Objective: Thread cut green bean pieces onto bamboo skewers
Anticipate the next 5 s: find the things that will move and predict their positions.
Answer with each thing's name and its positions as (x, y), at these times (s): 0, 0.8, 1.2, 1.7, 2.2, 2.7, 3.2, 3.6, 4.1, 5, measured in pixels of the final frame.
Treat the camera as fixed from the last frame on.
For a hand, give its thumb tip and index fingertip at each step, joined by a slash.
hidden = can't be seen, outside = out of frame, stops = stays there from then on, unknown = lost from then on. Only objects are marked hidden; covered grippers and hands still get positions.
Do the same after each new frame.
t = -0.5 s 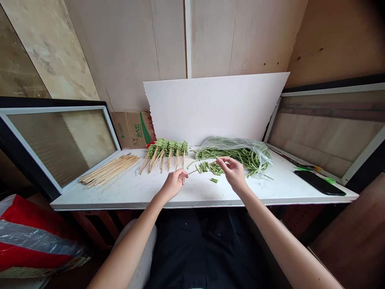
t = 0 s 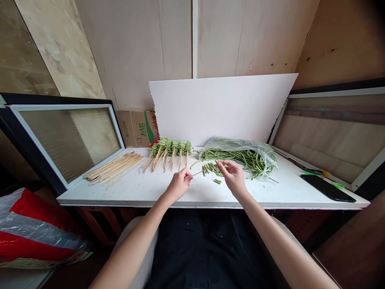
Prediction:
right hand: (218, 163)/(217, 165) (215, 167)/(213, 167) (215, 180)/(216, 182) (219, 181)/(217, 181) (214, 174)/(212, 170) (213, 170)/(213, 169) (213, 170)/(214, 170) (212, 183)/(211, 174) (214, 185)/(211, 184) (217, 177)/(216, 181)

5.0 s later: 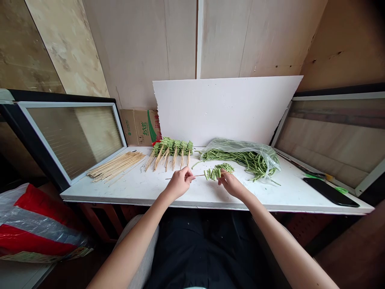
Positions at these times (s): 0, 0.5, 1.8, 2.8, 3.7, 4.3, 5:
bamboo skewer with green bean pieces: (199, 176) (199, 175) (196, 167) (197, 170) (195, 173) (197, 172) (200, 173)
cut green bean piece: (220, 182) (218, 182) (233, 158) (231, 161) (227, 164) (227, 163) (228, 161)
left hand: (193, 177)/(192, 178) (192, 176)/(192, 178) (190, 170)/(188, 173) (190, 172)/(188, 175) (185, 174)/(187, 178) (188, 174)/(189, 178) (189, 175)/(191, 182)
right hand: (219, 177)/(218, 182) (216, 183)/(216, 182) (235, 160)/(232, 157) (233, 161)/(229, 160) (228, 164)/(226, 167) (229, 164)/(227, 165) (229, 164)/(227, 163)

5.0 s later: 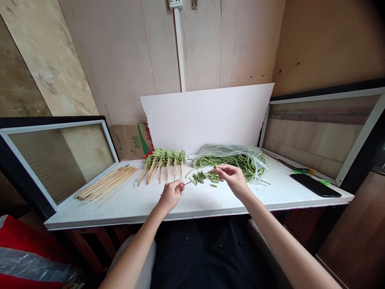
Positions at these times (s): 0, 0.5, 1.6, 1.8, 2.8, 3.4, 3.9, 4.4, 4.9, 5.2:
cut green bean piece: (215, 167) (222, 160) hidden hidden hidden hidden hidden hidden hidden hidden
cut green bean piece: (214, 185) (214, 185) (214, 185) (214, 185) (215, 170) stops
left hand: (181, 185)/(183, 191) (188, 183)/(185, 185) (180, 186)/(186, 188) (179, 183)/(184, 186) (178, 181)/(181, 183) (178, 181)/(181, 183) (178, 181)/(180, 183) stops
right hand: (216, 170)/(215, 169) (222, 163)/(220, 162) (211, 169)/(210, 171) (211, 174)/(208, 174) (216, 172)/(214, 168) (219, 168)/(215, 168) (219, 168)/(216, 167) (218, 168)/(214, 169) (217, 170)/(214, 171) (216, 170)/(214, 172)

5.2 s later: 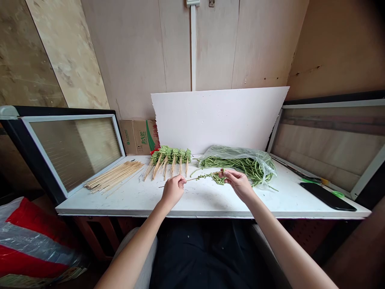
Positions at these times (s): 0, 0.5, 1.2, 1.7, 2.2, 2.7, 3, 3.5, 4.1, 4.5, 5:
bamboo skewer with green bean pieces: (192, 179) (194, 179) (196, 181) (197, 182) (197, 183) (197, 184) (196, 187) (196, 181) stops
left hand: (182, 182)/(185, 185) (184, 181)/(187, 185) (188, 184)/(191, 188) (189, 185)/(192, 189) (190, 186)/(193, 190) (191, 188)/(194, 192) (194, 191)/(196, 195) (191, 184)/(192, 186) (186, 182)/(187, 185) (186, 182)/(188, 186) (186, 183)/(190, 188)

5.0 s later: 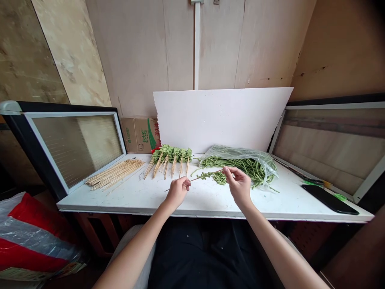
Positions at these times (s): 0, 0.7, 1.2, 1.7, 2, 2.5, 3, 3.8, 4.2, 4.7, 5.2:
left hand: (187, 182)/(190, 187) (185, 182)/(189, 188) (186, 184)/(190, 188) (187, 182)/(189, 186) (186, 187)/(190, 187) (188, 193)/(190, 193) (188, 189)/(190, 190) (186, 188)/(190, 188) (190, 186)/(191, 190) (191, 184)/(191, 190) (190, 181)/(191, 186)
right hand: (225, 169)/(223, 169) (222, 171)/(221, 168) (217, 174)/(215, 173) (217, 174)/(217, 174) (217, 174)/(217, 174) (221, 176)/(217, 178) (215, 178)/(214, 173) (214, 176)/(216, 175) (218, 175)/(216, 172) stops

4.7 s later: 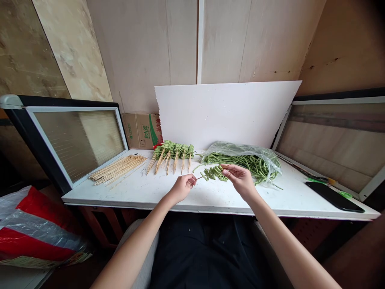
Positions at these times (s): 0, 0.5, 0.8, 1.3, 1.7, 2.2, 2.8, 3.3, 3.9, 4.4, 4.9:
bamboo skewer with green bean pieces: (199, 178) (198, 176) (193, 185) (192, 189) (191, 190) (189, 190) (189, 190) (189, 190) (190, 189) (190, 185) (188, 172)
left hand: (194, 180)/(194, 186) (192, 177)/(194, 182) (186, 184)/(190, 188) (187, 185)/(190, 189) (197, 195)/(204, 192) (202, 201)/(206, 190) (203, 201)/(206, 193) (206, 198)/(209, 192) (184, 189)/(186, 184) (181, 182)/(185, 185) (176, 175)/(179, 175)
right hand: (222, 171)/(221, 168) (223, 171)/(222, 167) (234, 168)/(230, 166) (215, 185)/(212, 186) (211, 190)/(208, 192) (213, 191)/(207, 193) (213, 185)/(211, 186) (212, 189)/(211, 190) (210, 188)/(212, 190) (212, 186)/(213, 188) (227, 170)/(227, 170)

